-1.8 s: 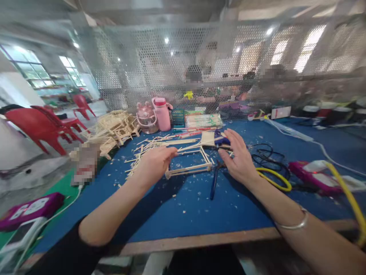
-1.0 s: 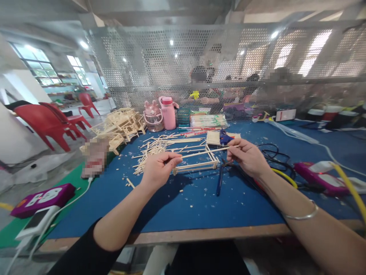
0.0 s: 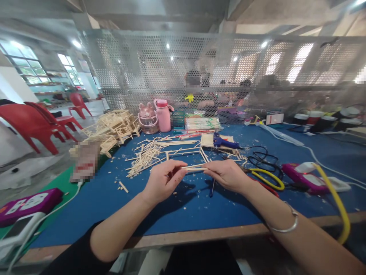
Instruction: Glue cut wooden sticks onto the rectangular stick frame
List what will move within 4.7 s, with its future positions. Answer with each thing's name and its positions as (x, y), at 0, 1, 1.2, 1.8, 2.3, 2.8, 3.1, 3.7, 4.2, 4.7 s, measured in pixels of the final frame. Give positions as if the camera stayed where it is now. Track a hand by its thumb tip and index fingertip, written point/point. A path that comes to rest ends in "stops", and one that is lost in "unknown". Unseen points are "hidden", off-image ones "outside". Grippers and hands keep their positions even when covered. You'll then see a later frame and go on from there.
left hand: (185, 171)/(187, 169) (167, 176)/(167, 168) (170, 178)/(169, 170) (170, 175)/(170, 173) (170, 174)/(170, 174) (170, 172)/(170, 170) (170, 173)/(171, 172) (170, 171)/(166, 169) (203, 174)/(209, 165) (204, 174)/(209, 165)
right hand: (204, 173)/(201, 175) (214, 162)/(209, 162) (213, 163)/(208, 163) (213, 164)/(207, 164) (214, 163)/(211, 164) (216, 163)/(212, 164) (215, 163)/(211, 165) (215, 162)/(211, 164) stops

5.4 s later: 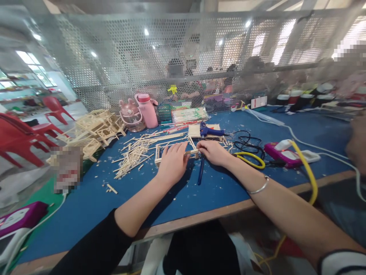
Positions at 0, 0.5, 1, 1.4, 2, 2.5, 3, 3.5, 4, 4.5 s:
long thin wooden stick: (180, 155) (179, 158) (177, 156) (177, 156) (180, 156) (183, 142) (174, 152) (170, 166) (179, 168) (182, 172)
rectangular wooden stick frame: (176, 150) (176, 150) (176, 150) (176, 150) (176, 150) (168, 150) (164, 152) stops
blue-handled cutting pliers: (202, 166) (202, 166) (202, 166) (202, 166) (202, 166) (202, 166) (202, 166) (207, 158) (210, 148) (216, 148)
left hand: (189, 155)/(189, 143) (190, 160)/(191, 149) (153, 149)/(155, 144) (157, 160)/(157, 159) (162, 159)/(161, 154) (160, 156)/(159, 148) (192, 152)/(193, 151) (188, 157)/(190, 159) (198, 165)/(201, 167) (200, 168)/(203, 175)
right hand: (200, 149)/(197, 152) (198, 150)/(197, 153) (198, 152)/(198, 155) (199, 152)/(199, 156) (200, 146)/(199, 149) (206, 142)/(204, 144) (196, 149)/(193, 151) (221, 163)/(226, 161) (221, 148)/(222, 150) (216, 166)/(197, 149)

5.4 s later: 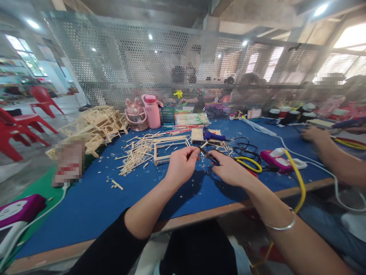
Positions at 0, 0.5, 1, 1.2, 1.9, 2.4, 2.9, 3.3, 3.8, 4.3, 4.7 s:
long thin wooden stick: (182, 162) (184, 164) (184, 162) (183, 162) (174, 153) (177, 145) (176, 155) stops
blue-handled cutting pliers: (212, 158) (212, 158) (208, 157) (208, 156) (213, 147) stops
left hand: (200, 151)/(200, 159) (204, 155)/(203, 159) (200, 151)/(198, 158) (200, 151)/(198, 159) (198, 147)/(190, 136) (181, 135)/(176, 123) (154, 153)/(154, 157) (159, 159)/(157, 161) (159, 157)/(156, 161) (158, 157)/(154, 159) (160, 156)/(156, 153)
right hand: (215, 167)/(205, 159) (214, 166)/(211, 163) (212, 162)/(208, 156) (211, 161)/(207, 156) (194, 153)/(189, 144) (196, 144)/(195, 147) (196, 150)/(197, 153) (195, 151)/(195, 153) (196, 154)/(193, 155) (201, 155)/(201, 151) (211, 161)/(214, 160)

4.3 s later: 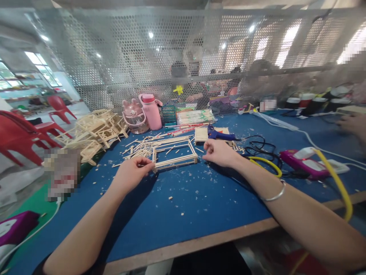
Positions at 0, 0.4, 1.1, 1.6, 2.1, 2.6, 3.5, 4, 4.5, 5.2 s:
long thin wooden stick: (176, 160) (177, 160) (185, 170) (185, 171) (186, 170) (185, 168) (172, 141) (136, 142) (131, 151) (139, 152)
rectangular wooden stick frame: (174, 154) (174, 154) (183, 163) stops
blue hot glue gun: (218, 134) (218, 134) (218, 134) (218, 134) (218, 134) (217, 134) (229, 120) (227, 146) stops
left hand: (155, 164)/(152, 166) (157, 163)/(154, 159) (167, 180)/(165, 164) (166, 176)/(164, 173) (165, 175)/(162, 179) (167, 167)/(166, 163) (171, 149)/(171, 150) (139, 146)/(145, 145) (135, 152)/(137, 152) (141, 154)/(145, 156)
right hand: (205, 160)/(206, 154) (219, 165)/(222, 165) (208, 169)/(204, 160) (210, 170)/(208, 168) (209, 165)/(206, 168) (225, 140)/(219, 134) (227, 126)/(226, 128) (233, 147)/(225, 149) (234, 147)/(229, 150) (233, 145)/(235, 150)

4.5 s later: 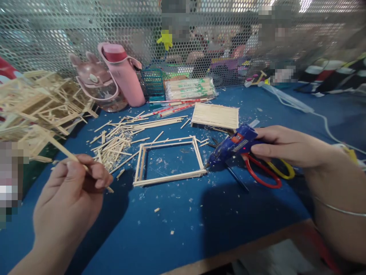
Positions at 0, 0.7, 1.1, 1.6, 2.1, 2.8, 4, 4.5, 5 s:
long thin wooden stick: (77, 162) (95, 159) (90, 161) (93, 155) (97, 156) (101, 155) (171, 173) (170, 175) (163, 188)
blue hot glue gun: (236, 144) (235, 142) (213, 135) (166, 154) (164, 158) (167, 157) (212, 116) (217, 118) (217, 118)
left hand: (86, 161)/(92, 160) (100, 162)/(109, 163) (98, 165)/(101, 157) (97, 165)/(105, 157) (100, 166)/(108, 157) (102, 165)/(111, 158) (172, 174)/(180, 172) (173, 178)/(180, 175) (116, 156)/(127, 151)
right hand: (249, 151)/(237, 150) (247, 148)/(246, 151) (220, 146)/(222, 156) (168, 168)/(165, 167) (162, 169)/(161, 169) (166, 169)/(169, 171) (216, 131)/(212, 114) (215, 131)/(206, 121) (169, 192)/(158, 178)

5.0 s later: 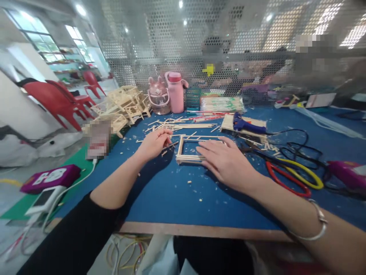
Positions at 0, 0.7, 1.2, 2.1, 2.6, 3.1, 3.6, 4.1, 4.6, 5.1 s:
long thin wooden stick: (200, 157) (200, 159) (201, 158) (206, 155) (209, 155) (209, 156) (202, 158) (205, 160) stops
left hand: (169, 134)/(174, 134) (181, 143)/(186, 143) (183, 145)/(187, 143) (216, 160)/(221, 156) (214, 159)/(221, 156) (212, 159)/(220, 155) (183, 144)/(183, 143) (184, 148)/(185, 145) stops
right hand: (205, 160)/(197, 150) (205, 159)/(199, 158) (208, 160)/(197, 156) (238, 137)/(231, 140) (246, 163)/(248, 163) (235, 149)/(231, 146) (215, 160)/(208, 159) (205, 166)/(197, 154) (190, 163)/(184, 159) (194, 160)/(191, 161)

